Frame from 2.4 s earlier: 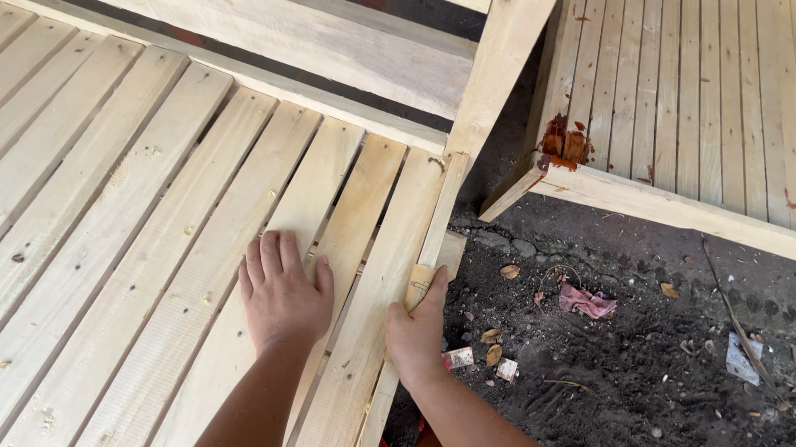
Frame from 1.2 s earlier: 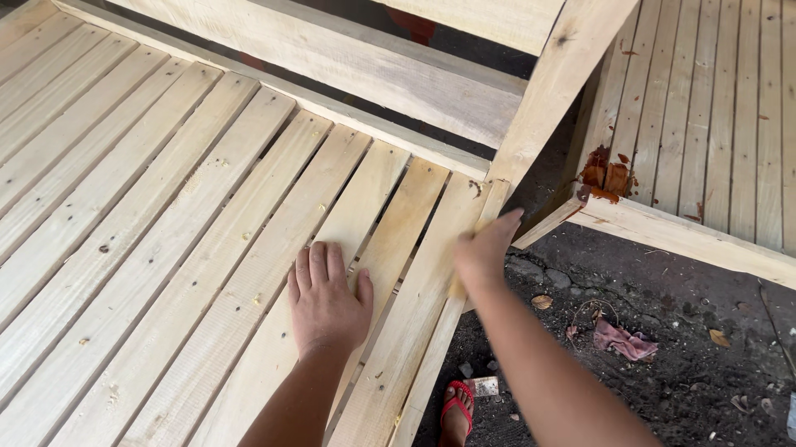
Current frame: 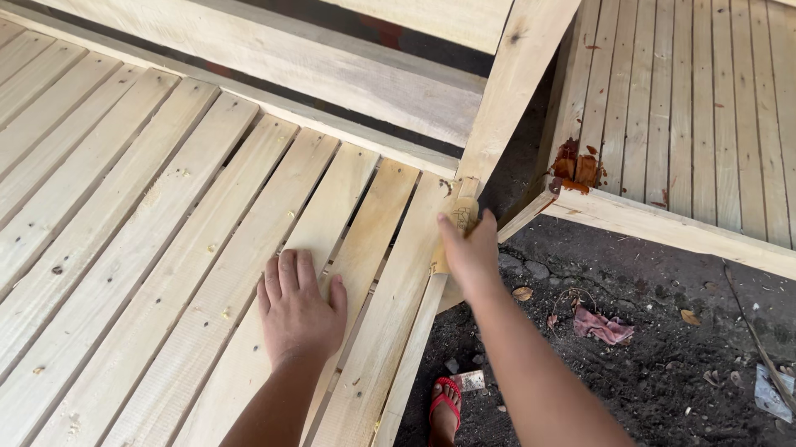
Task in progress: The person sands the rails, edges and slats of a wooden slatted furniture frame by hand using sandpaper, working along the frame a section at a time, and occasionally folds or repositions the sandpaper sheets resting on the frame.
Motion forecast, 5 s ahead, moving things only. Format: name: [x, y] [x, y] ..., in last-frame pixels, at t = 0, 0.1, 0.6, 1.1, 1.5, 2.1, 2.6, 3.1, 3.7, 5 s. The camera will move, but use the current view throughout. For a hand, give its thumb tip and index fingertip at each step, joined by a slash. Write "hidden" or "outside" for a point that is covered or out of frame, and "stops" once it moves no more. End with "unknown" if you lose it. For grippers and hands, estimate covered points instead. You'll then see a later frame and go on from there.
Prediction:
tan folded sandpaper piece: [455, 233] [451, 237] [461, 257] [438, 272] [462, 207] [426, 316] [439, 271] [461, 204] stops
right hand: [440, 219]/[481, 211] [441, 209]/[470, 211] [451, 237]/[494, 232] [429, 269]/[465, 251] [450, 197]/[509, 181] [425, 271]/[465, 265] [432, 264]/[479, 244] [454, 206]/[504, 191] [461, 194]/[506, 181] [469, 184]/[501, 184]

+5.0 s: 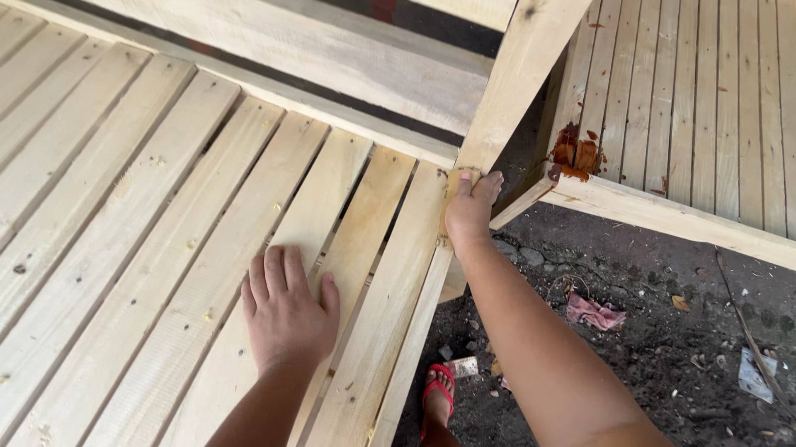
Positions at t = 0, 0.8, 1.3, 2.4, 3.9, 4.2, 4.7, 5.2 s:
tan folded sandpaper piece: [456, 199] [445, 252] [467, 189] [418, 334] [388, 359] [383, 350] [418, 205] outside
left hand: [326, 277]/[288, 248] [329, 273]/[289, 244] [330, 275]/[292, 247] [330, 275]/[292, 244] [395, 434]/[360, 366] [387, 373]/[370, 346] [432, 223]/[419, 204] outside
right hand: [466, 172]/[499, 171] [442, 230]/[499, 200] [459, 172]/[516, 152] [406, 318]/[460, 285] [382, 367]/[386, 375] [421, 327]/[418, 325] [476, 227]/[468, 224] [332, 260]/[312, 233]

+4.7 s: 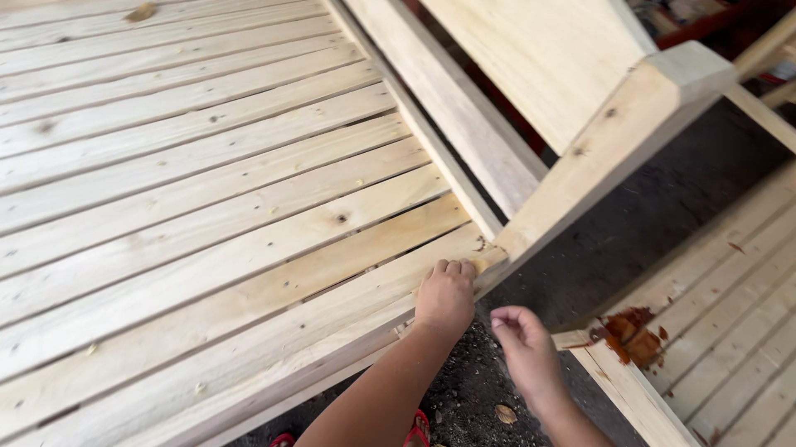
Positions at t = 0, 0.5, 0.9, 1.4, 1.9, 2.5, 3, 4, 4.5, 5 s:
tan folded sandpaper piece: [463, 269] outside [341, 316] [276, 367] outside [282, 353] [215, 397] [133, 434] [300, 345] [287, 352]
left hand: [463, 290]/[464, 269] outside/[104, 433] [369, 322]/[361, 303] [310, 343]/[299, 322] [164, 411]/[153, 410] [305, 352]/[296, 331] [274, 359]/[257, 340] [176, 409]/[165, 395] [336, 352]/[321, 321] [323, 344]/[309, 318]
right hand: [495, 322]/[491, 316] [372, 256]/[374, 228] [371, 257]/[382, 222] [350, 272]/[354, 235] [363, 264]/[359, 234] [415, 232]/[403, 214] [381, 264]/[372, 251] [307, 341]/[306, 334] [314, 279]/[318, 281] [329, 260]/[326, 252]

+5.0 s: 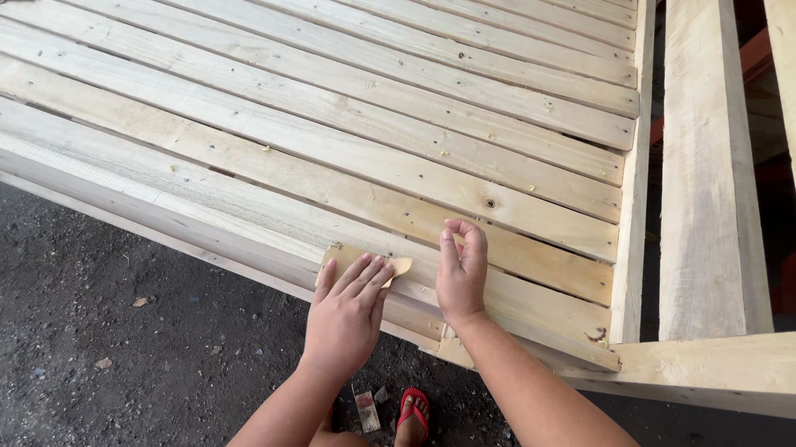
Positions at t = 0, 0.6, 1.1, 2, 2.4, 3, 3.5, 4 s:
tan folded sandpaper piece: [361, 267] [327, 255] [453, 306] [294, 233] [324, 251] [450, 288] [368, 265] [228, 212]
left hand: [388, 286]/[395, 258] [352, 268]/[340, 271] [452, 327]/[473, 305] [322, 239]/[318, 224] [348, 272]/[353, 245] [387, 316]/[394, 305] [278, 318]/[280, 307] [225, 289]/[225, 275]
right hand: [447, 232]/[449, 224] [554, 275]/[553, 265] [554, 278]/[550, 268] [524, 281]/[520, 275] [476, 251]/[463, 255] [449, 311]/[439, 263] [369, 286]/[360, 245] [228, 228]/[226, 195]

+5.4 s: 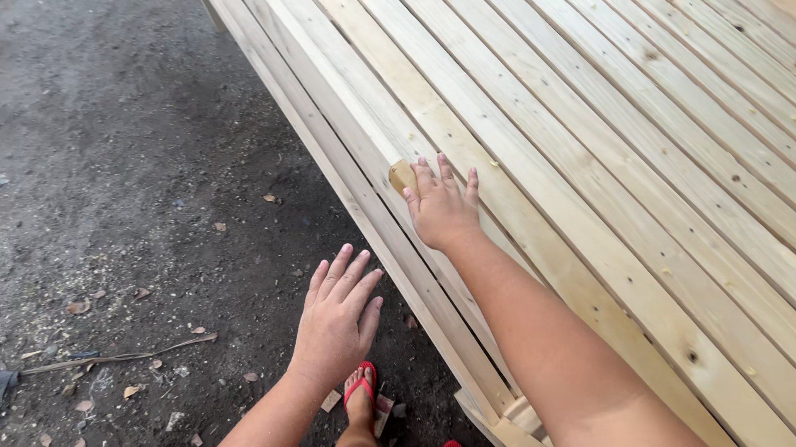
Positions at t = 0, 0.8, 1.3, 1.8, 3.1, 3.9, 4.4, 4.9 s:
tan folded sandpaper piece: [408, 180] [541, 366] outside hidden outside [600, 438] [580, 401] [603, 437]
left hand: [377, 301]/[378, 271] [536, 404]/[574, 375] outside/[624, 442] [418, 226]/[427, 205] outside [388, 238]/[412, 201] outside/[591, 410] outside
right hand: [410, 192]/[417, 165] [545, 384]/[548, 340] outside [419, 230]/[426, 227] outside [404, 242]/[423, 222] [590, 430]/[592, 436] outside

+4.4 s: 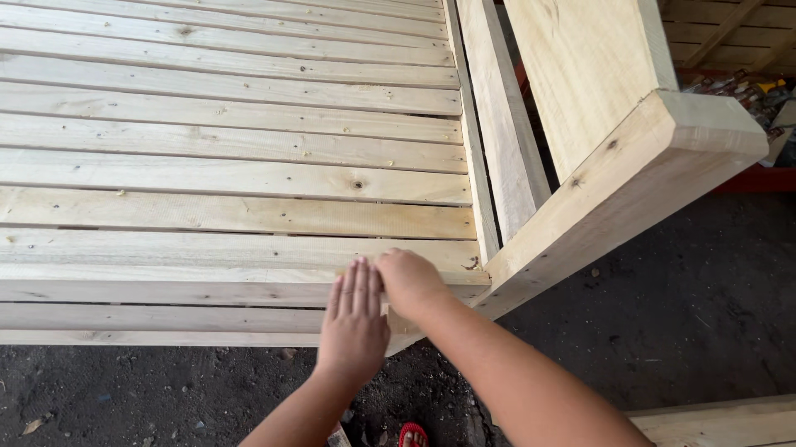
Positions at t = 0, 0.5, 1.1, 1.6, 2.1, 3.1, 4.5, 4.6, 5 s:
tan folded sandpaper piece: [361, 273] [391, 276] [75, 286] [288, 279] [421, 279] [157, 286] [79, 283] [81, 284] [243, 275]
left hand: [383, 313]/[370, 271] [411, 318]/[404, 271] [116, 331]/[99, 285] [330, 317]/[312, 274] [449, 330]/[443, 278] [211, 319]/[182, 271] [120, 330]/[111, 272] [124, 327]/[104, 273] [270, 319]/[264, 268]
right hand: [382, 281]/[388, 282] [420, 280]/[422, 283] [119, 297]/[125, 283] [322, 280]/[327, 278] [448, 284]/[449, 277] [194, 290]/[201, 283] [127, 283]/[132, 282] [127, 284]/[131, 282] [277, 273]/[278, 268]

